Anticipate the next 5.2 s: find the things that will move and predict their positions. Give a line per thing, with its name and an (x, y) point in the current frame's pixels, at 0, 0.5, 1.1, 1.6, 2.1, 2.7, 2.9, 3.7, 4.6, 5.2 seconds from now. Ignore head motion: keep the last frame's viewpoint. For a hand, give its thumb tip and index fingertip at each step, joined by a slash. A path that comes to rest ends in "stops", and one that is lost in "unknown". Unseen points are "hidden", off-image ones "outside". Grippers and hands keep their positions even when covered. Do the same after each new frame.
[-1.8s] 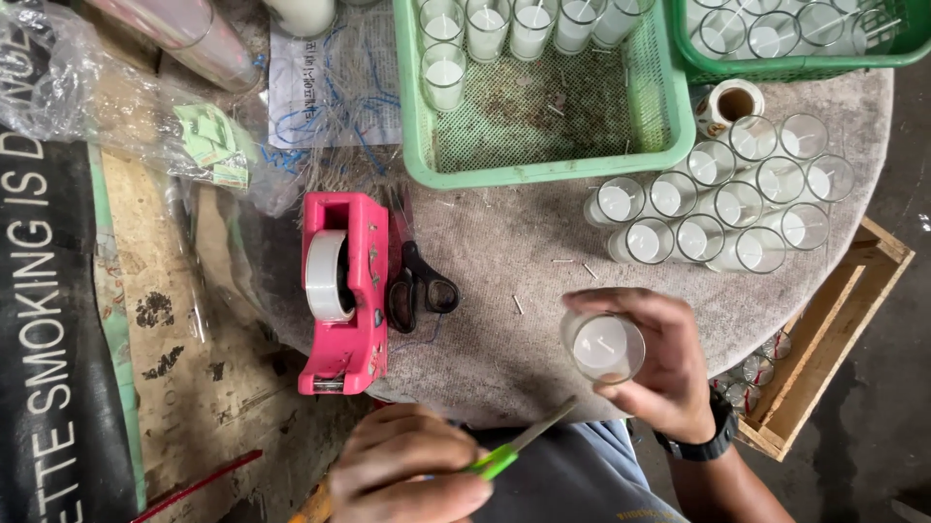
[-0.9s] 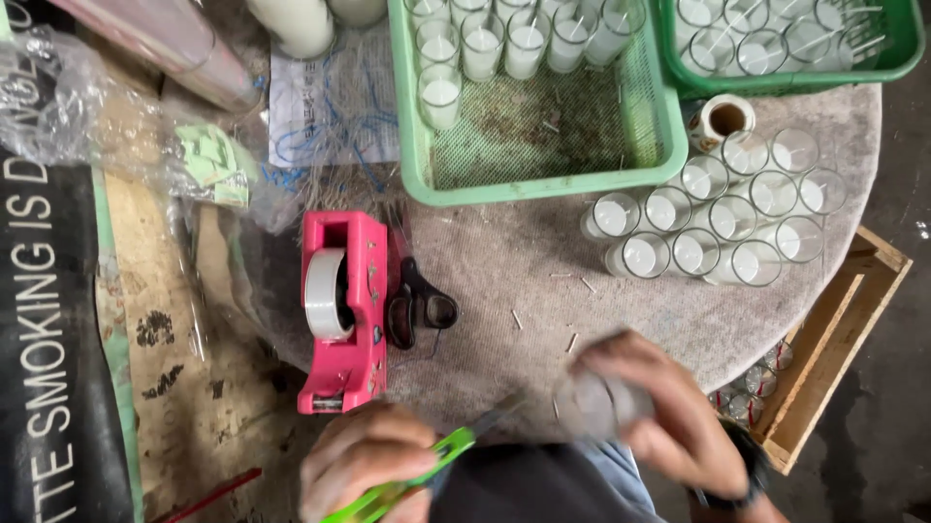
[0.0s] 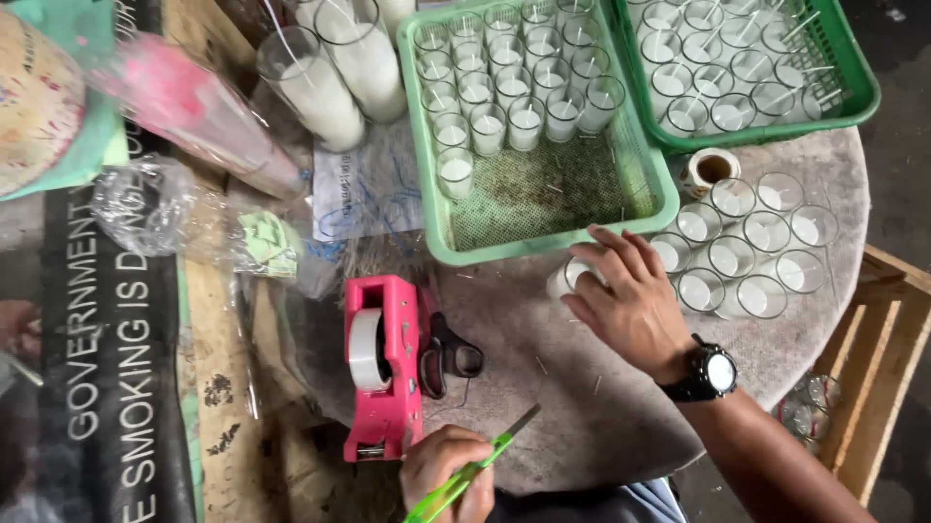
green utility knife: (465, 474) (458, 467) (448, 468) (513, 451) (509, 449) (511, 446) (521, 434) (511, 437) (495, 410) (516, 428)
white candle in small glass: (455, 173) (455, 173) (534, 274) (597, 389) (602, 383) (617, 375) (615, 383) (610, 423) (608, 409) (634, 383)
left hand: (486, 452)/(488, 447) (482, 461)/(488, 448) (462, 469)/(468, 448) (529, 458)/(546, 437) (523, 449)/(537, 432) (529, 460)/(541, 431) (526, 453)/(543, 428) (511, 439)/(531, 423) (488, 431)/(508, 401) (528, 427)/(540, 416)
right hand: (563, 295)/(585, 291) (476, 209)/(472, 183) (548, 300)/(565, 285) (587, 418)/(604, 356) (587, 419)/(609, 350) (604, 410)/(621, 344) (622, 421)/(612, 350) (651, 400)/(560, 385) (643, 426)/(585, 370) (605, 406)/(609, 351)

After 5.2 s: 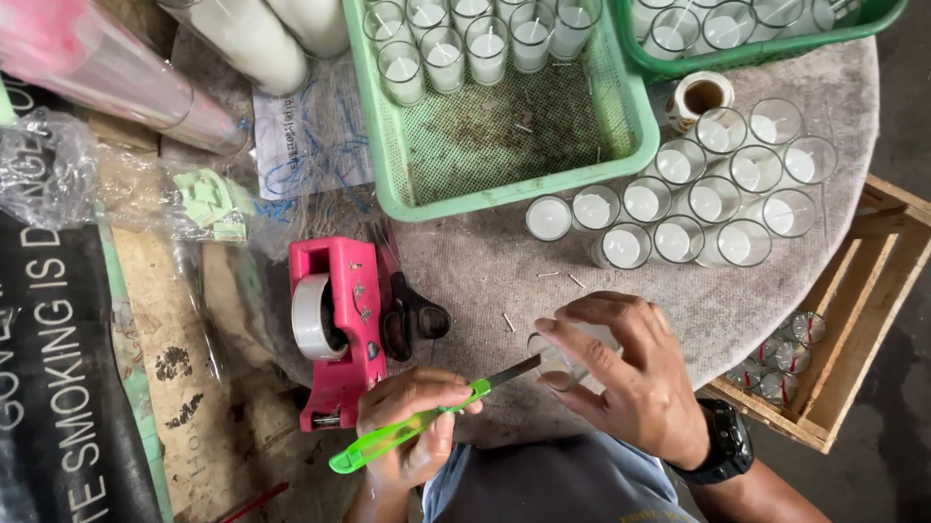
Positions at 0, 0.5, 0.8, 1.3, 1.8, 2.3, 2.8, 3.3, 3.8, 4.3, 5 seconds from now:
green utility knife: (436, 411) (439, 415) (439, 419) (436, 425) (432, 428) (434, 449) (418, 467) (430, 456) (420, 446) (418, 457) (401, 437)
white candle in small glass: (572, 354) (574, 359) (570, 359) (560, 362) (547, 370) (546, 379) (545, 390) (537, 394) (546, 394) (547, 396) (555, 394)
left hand: (447, 412)/(467, 396) (452, 419)/(470, 399) (453, 417)/(471, 398) (452, 427)/(475, 405) (454, 422)/(468, 407) (452, 437)/(467, 428) (446, 460)/(458, 443) (456, 439)/(462, 435) (447, 434)/(455, 424) (447, 444)/(454, 432) (427, 426)/(442, 420)
right hand: (542, 379)/(544, 322) (542, 381)/(539, 329) (544, 380)/(537, 328) (544, 390)/(533, 332) (534, 396)/(521, 346) (533, 405)/(516, 352) (566, 428)/(528, 362) (565, 395)/(529, 363) (565, 413)/(537, 367) stops

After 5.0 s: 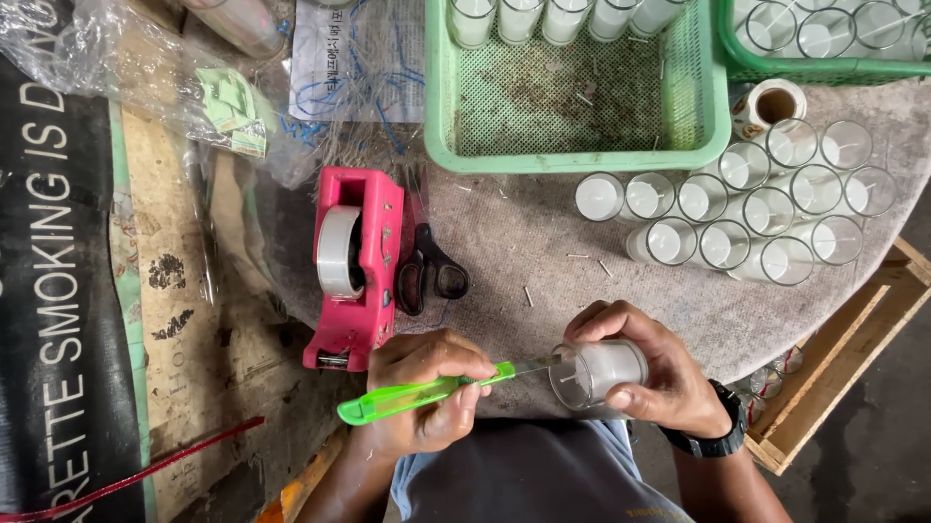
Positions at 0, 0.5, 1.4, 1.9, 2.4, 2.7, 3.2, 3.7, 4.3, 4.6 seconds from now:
green utility knife: (445, 386) (443, 386) (440, 394) (438, 396) (437, 399) (436, 406) (433, 414) (389, 414) (391, 408) (410, 398)
white candle in small glass: (598, 372) (597, 372) (600, 375) (599, 375) (598, 374) (598, 376) (594, 381) (571, 375) (526, 400) (555, 399)
left hand: (478, 379)/(486, 378) (473, 382)/(484, 379) (465, 390)/(481, 383) (463, 394)/(478, 386) (468, 396)/(479, 385) (463, 401)/(475, 392) (460, 410)/(472, 403) (396, 422)/(423, 407) (392, 416)/(410, 409) (414, 401)/(428, 399)
right hand: (616, 398)/(583, 345) (620, 393)/(586, 343) (622, 396)/(585, 347) (620, 396)/(584, 347) (617, 398)/(584, 346) (620, 399)/(586, 347) (615, 407)/(580, 352) (606, 364)/(554, 348) (527, 363)/(488, 409) (565, 359)/(520, 400)

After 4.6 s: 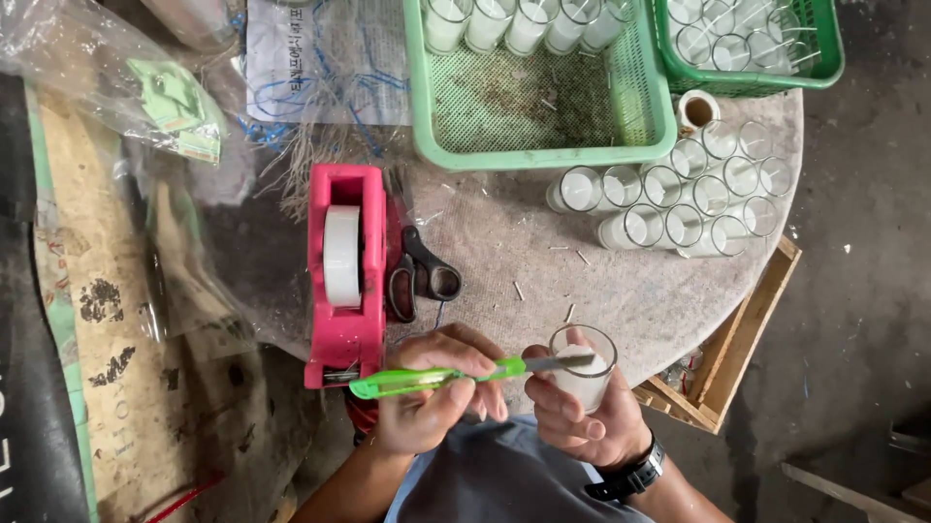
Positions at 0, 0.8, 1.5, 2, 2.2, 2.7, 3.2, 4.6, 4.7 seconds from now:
green utility knife: (465, 373) (561, 343) (533, 334) (540, 351) (525, 342) (561, 379) (574, 376) (564, 379) (564, 378)
white candle in small glass: (580, 366) (668, 317) (681, 308) (674, 309) (674, 314) (660, 333) (665, 342) (669, 352) (668, 352)
left hand: (472, 376)/(485, 372) (550, 356)/(565, 336) (535, 341)/(543, 325) (546, 351)/(555, 337) (538, 346)/(543, 330) (596, 368)/(594, 358) (613, 371)/(608, 362) (599, 372)/(593, 361) (599, 371)/(596, 362)
right hand: (581, 327)/(548, 373) (704, 344)/(649, 282) (677, 343)/(679, 275) (679, 341)/(671, 273) (684, 352)/(667, 277) (691, 361)/(649, 302) (704, 368)/(649, 317) (706, 377)/(645, 324) (705, 376)/(645, 324)

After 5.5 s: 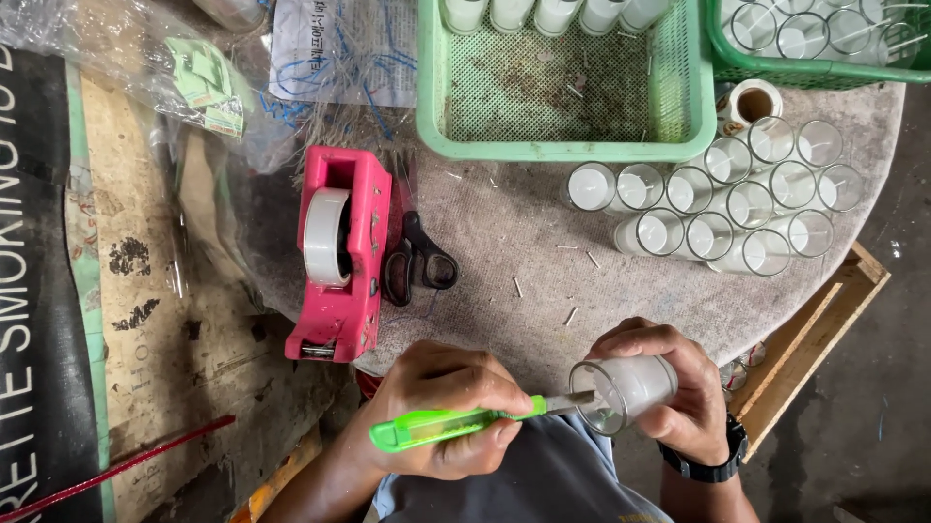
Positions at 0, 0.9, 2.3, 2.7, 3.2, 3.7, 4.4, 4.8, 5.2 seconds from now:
green utility knife: (477, 418) (466, 416) (403, 372) (391, 383) (393, 384) (407, 391) (494, 426) (512, 430) (519, 417)
white candle in small glass: (623, 389) (609, 389) (614, 352) (624, 381) (610, 360) (627, 441) (584, 366) stops
left hand: (515, 420)/(525, 405) (508, 414)/(514, 400) (420, 385)/(439, 345) (405, 391)/(412, 349) (403, 400)/(416, 360) (419, 407)/(431, 369) (532, 425)/(527, 400) (544, 439)/(541, 414) (550, 430)/(541, 402)
right hand: (655, 425)/(612, 357) (641, 419)/(599, 356) (629, 391)/(616, 318) (646, 430)/(621, 345) (607, 399)/(614, 324) (602, 450)/(615, 415) (562, 385)/(588, 331) (568, 393)/(596, 344) (565, 380)/(590, 337)

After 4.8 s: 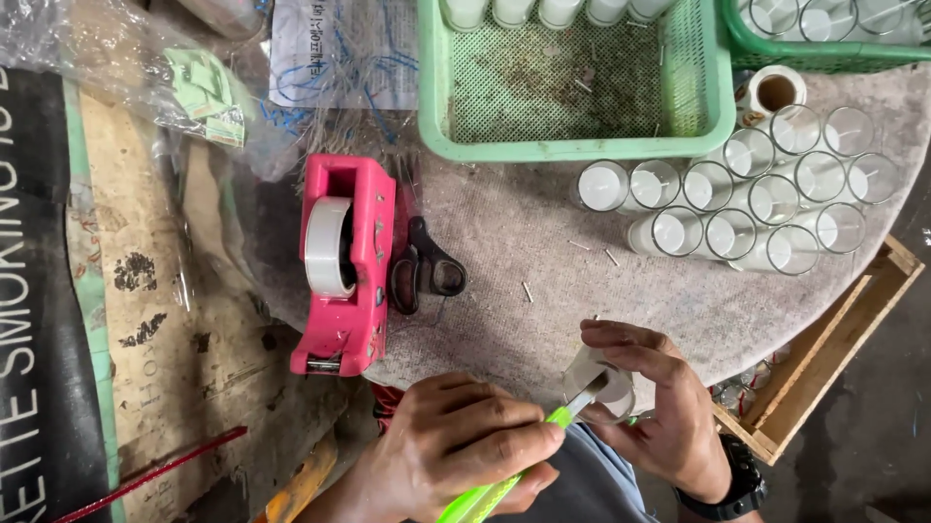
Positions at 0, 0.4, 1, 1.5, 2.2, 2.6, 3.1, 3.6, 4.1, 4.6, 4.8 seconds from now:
green utility knife: (524, 450) (531, 436) (549, 407) (539, 406) (451, 426) (449, 425) (454, 429) (471, 440) (494, 427) (517, 420) (515, 411)
white candle in small glass: (599, 384) (600, 380) (610, 385) (612, 380) (639, 401) (620, 350) (618, 358) (637, 362) (671, 324) (734, 289) (731, 290)
left hand: (558, 459)/(554, 434) (564, 449)/(554, 420) (564, 448)/(554, 415) (561, 433)/(552, 401) (446, 432)/(438, 425) (428, 442)/(433, 424) (421, 452)/(432, 433) (450, 449)/(452, 436) (453, 449)/(478, 418) (500, 445)/(513, 408) (510, 435)/(524, 399)
right hand: (582, 404)/(611, 354) (579, 391)/(605, 346) (582, 403)/(627, 348) (581, 395)/(627, 343) (612, 425)/(636, 369) (592, 362)/(623, 321) (587, 382)/(622, 328) (602, 372)/(645, 325) (640, 329)/(695, 286) (711, 307)/(789, 283) (726, 314)/(766, 298)

